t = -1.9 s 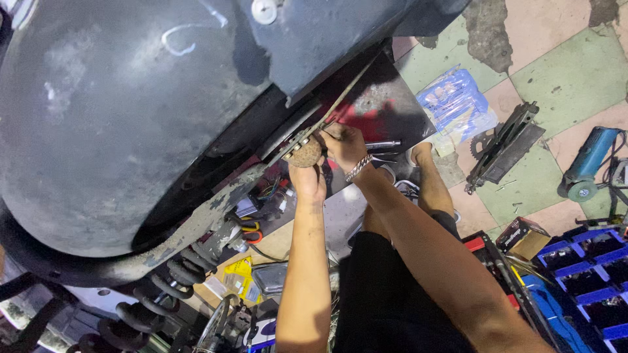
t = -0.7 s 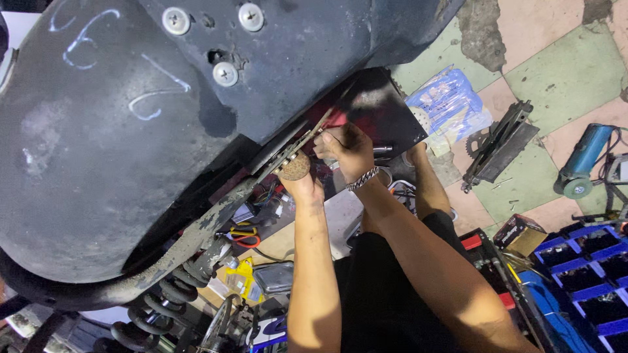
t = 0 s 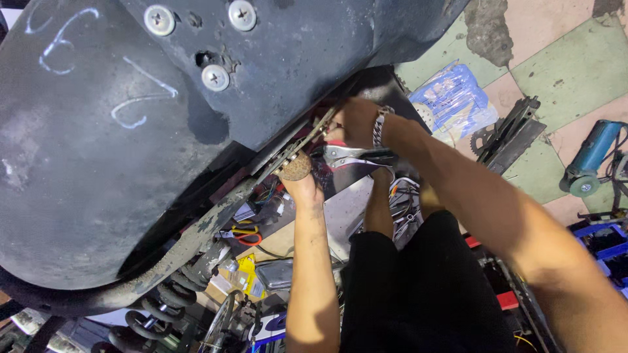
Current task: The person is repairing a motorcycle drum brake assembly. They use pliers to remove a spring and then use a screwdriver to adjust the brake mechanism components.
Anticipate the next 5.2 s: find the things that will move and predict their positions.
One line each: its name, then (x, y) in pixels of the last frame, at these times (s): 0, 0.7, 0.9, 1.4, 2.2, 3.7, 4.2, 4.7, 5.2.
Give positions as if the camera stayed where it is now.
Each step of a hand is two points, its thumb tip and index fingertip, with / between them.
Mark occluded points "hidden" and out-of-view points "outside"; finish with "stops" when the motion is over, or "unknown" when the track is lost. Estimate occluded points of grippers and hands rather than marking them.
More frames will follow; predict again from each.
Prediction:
brake cable with threaded metal rod end: hidden hidden hidden hidden hidden (270, 182) (273, 190) (276, 192) (270, 195)
long metal coil spring: hidden hidden hidden hidden hidden (265, 188) (270, 200) (272, 202) (266, 206)
left hand: (293, 151)/(287, 146) (298, 154)/(290, 150) (297, 155)/(289, 152) (287, 160)/(281, 153) (297, 162)/(283, 156) (295, 158)/(298, 153) (292, 161)/(292, 155) (294, 159)/(303, 158) (285, 164)/(293, 161)
right hand: (326, 140)/(330, 130) (325, 139)/(326, 122) (330, 145)/(332, 127) (327, 141)/(325, 138) (335, 160)/(339, 147) (309, 162)/(307, 151) (311, 167)/(309, 157) (315, 162)/(313, 153) (308, 162)/(308, 154)

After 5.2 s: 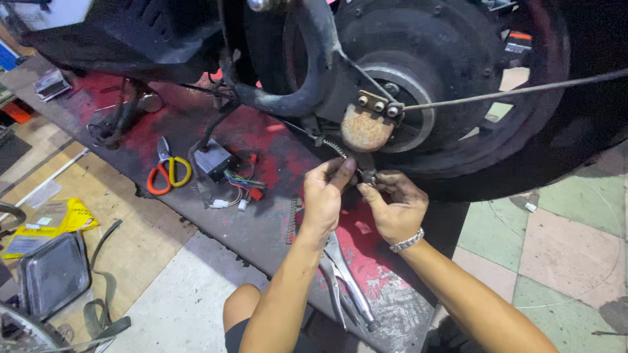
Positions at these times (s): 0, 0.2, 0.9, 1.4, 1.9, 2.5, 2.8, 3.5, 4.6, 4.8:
brake cable with threaded metal rod end: (339, 152) (341, 153) (333, 164) (338, 142) (338, 142) (338, 142) (338, 142) (341, 144) (319, 152) (312, 149)
long metal coil spring: (337, 150) (340, 150) (330, 154) (361, 229) stops
metal drum brake lever arm: (366, 168) (363, 167) (361, 161) (367, 158) (375, 149) (393, 149) (398, 151) (403, 149) (347, 163) (338, 160)
small brass barrel pin: (372, 179) (369, 178) (371, 172) (375, 169) (382, 159) hidden hidden hidden hidden hidden
left hand: (350, 162)/(355, 169) (346, 162)/(351, 168) (339, 171)/(339, 184) (373, 240)/(355, 245) (361, 184)/(356, 181) (390, 175)/(378, 181) (347, 173)/(355, 186) (337, 119)/(345, 140) (318, 139)/(318, 157) (315, 140)/(316, 160)
right hand: (364, 185)/(374, 179) (361, 183)/(371, 178) (364, 179)/(375, 172) (366, 175)/(381, 172) (373, 168)/(388, 157) (401, 177)/(406, 158) (412, 169)/(413, 164) (408, 163)/(417, 164) (351, 184)/(364, 177) (337, 179)/(346, 176)

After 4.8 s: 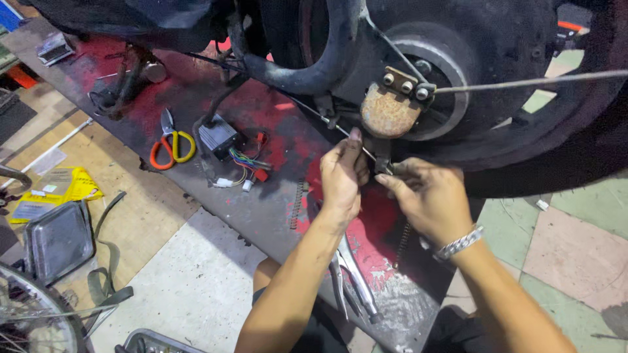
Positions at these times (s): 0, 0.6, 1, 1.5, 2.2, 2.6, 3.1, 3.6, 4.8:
brake cable with threaded metal rod end: (357, 143) (346, 138) (340, 145) (344, 145) (335, 145) (331, 147) (326, 146) (320, 150) (320, 158)
metal drum brake lever arm: (383, 157) (372, 153) (366, 158) (371, 158) (363, 163) (356, 163) (353, 161) (346, 163) (351, 160)
small brass barrel pin: hidden hidden (374, 170) (374, 171) (373, 171) (367, 172) (363, 170) (357, 174) (361, 167)
left hand: (355, 134)/(356, 157) (347, 136)/(355, 156) (352, 151)/(352, 159) (358, 150)/(355, 164) (347, 152)/(345, 165) (341, 153)/(341, 166) (337, 153)/(337, 166) (332, 156)/(329, 171) (326, 160)/(328, 170)
right hand: (382, 178)/(391, 175) (371, 169)/(383, 168) (365, 173)/(378, 173) (369, 170)/(378, 167) (364, 173)/(374, 174) (359, 173)/(371, 172) (355, 173)/(368, 173) (349, 174)/(360, 174) (360, 176)/(369, 173)

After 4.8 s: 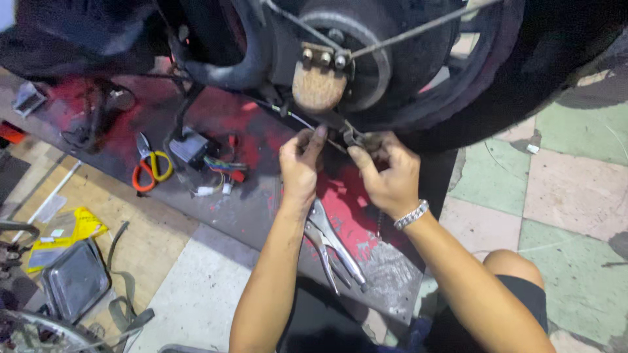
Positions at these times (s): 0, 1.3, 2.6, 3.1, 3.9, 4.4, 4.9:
brake cable with threaded metal rod end: (314, 129) (377, 109) (357, 106) (381, 97) hidden hidden hidden
long metal coil spring: (380, 226) (338, 192) (338, 108) (363, 104) hidden hidden hidden
metal drum brake lever arm: (347, 131) (418, 122) stops
small brass barrel pin: (357, 139) (326, 181) stops
left hand: (321, 131)/(323, 142) (302, 194)/(296, 183) (353, 138)/(350, 124) (377, 130)/(374, 124) (213, 262)/(209, 258) (177, 285)/(163, 281) (159, 280)/(156, 273)
right hand: (354, 148)/(364, 145) (370, 198)/(369, 189) (378, 133)/(379, 121) (413, 125)/(413, 124) (174, 292)/(180, 286) (166, 302)/(168, 291) (164, 288)/(164, 266)

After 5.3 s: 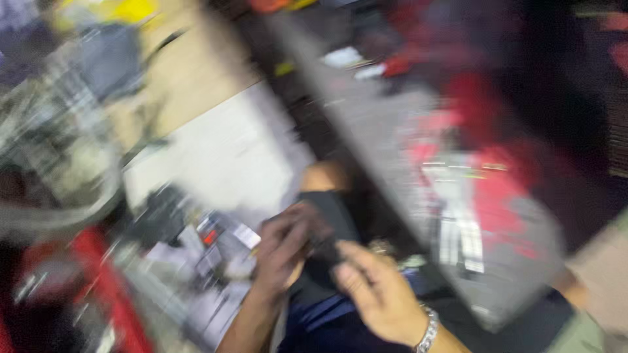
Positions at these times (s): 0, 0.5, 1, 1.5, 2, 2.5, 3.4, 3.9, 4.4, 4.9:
brake cable with threaded metal rod end: hidden (545, 141) (548, 122) (588, 132) (564, 115) (585, 123) (602, 127) (595, 126) (595, 127) (590, 121)
long metal coil spring: hidden (525, 158) (525, 158) (525, 158) (518, 111) (532, 114) (544, 114) (541, 110) (542, 111) (538, 108)
metal drum brake lever arm: (624, 158) (624, 158) (559, 150) outside outside outside outside outside outside outside
small brass barrel pin: (535, 191) (535, 191) (535, 191) (535, 191) (535, 191) (535, 191) outside outside outside outside
black-handled screwdriver: (324, 240) (626, 224) outside outside outside (554, 239) outside outside outside outside
left hand: (302, 230)/(316, 239) (554, 181)/(536, 163) (598, 169)/(551, 158) (555, 196)/(526, 173) (537, 147)/(532, 149) (556, 143)/(550, 144) (565, 137)/(555, 142) (564, 133)/(553, 140) (563, 133)/(555, 140) (559, 131)/(552, 137)
right hand: (340, 271)/(335, 249) outside outside outside outside (547, 252)/(562, 232) outside (617, 161)/(613, 159) (627, 178)/(619, 161) (611, 151)/(593, 154)

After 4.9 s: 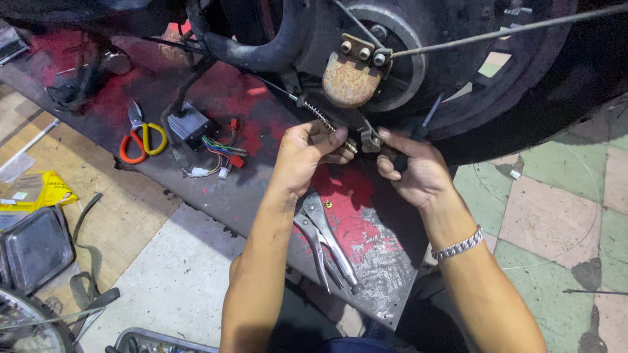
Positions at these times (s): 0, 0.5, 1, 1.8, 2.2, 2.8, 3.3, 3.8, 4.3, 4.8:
brake cable with threaded metal rod end: (330, 126) (329, 128) (330, 124) (325, 126) (326, 125) (328, 126) (327, 127) (332, 124) (340, 116) (345, 106)
long metal coil spring: (322, 118) (321, 120) (322, 116) (318, 117) (319, 116) (321, 118) (317, 118) (323, 118) (327, 114) (336, 106)
metal drum brake lever arm: (368, 135) (369, 136) (368, 132) (363, 133) (364, 131) (363, 132) (358, 135) (362, 134) (372, 125) (376, 118)
small brass barrel pin: (376, 141) (375, 142) (375, 137) (372, 139) (370, 141) (374, 142) (369, 143) (371, 144) (378, 135) (383, 128)
black-handled screwdriver: (418, 135) (422, 137) (425, 126) (431, 130) (434, 137) (429, 144) (400, 156) (397, 162) (399, 163) (406, 159)
left hand: (342, 131)/(345, 135) (342, 133)/(345, 138) (342, 129)/(344, 134) (340, 129)/(342, 134) (341, 128)/(343, 132) (344, 130)/(346, 135) (335, 127)/(338, 129) (341, 129)/(340, 131) (345, 128)/(344, 129) (353, 120)/(354, 121)
right hand: (385, 131)/(378, 137) (389, 135)/(379, 138) (388, 126)/(380, 133) (382, 130)/(380, 131) (390, 137)/(383, 131) (369, 152)/(384, 134) (365, 156)/(379, 139) (360, 159)/(376, 148) (364, 151)/(380, 144) (370, 146)/(389, 137)

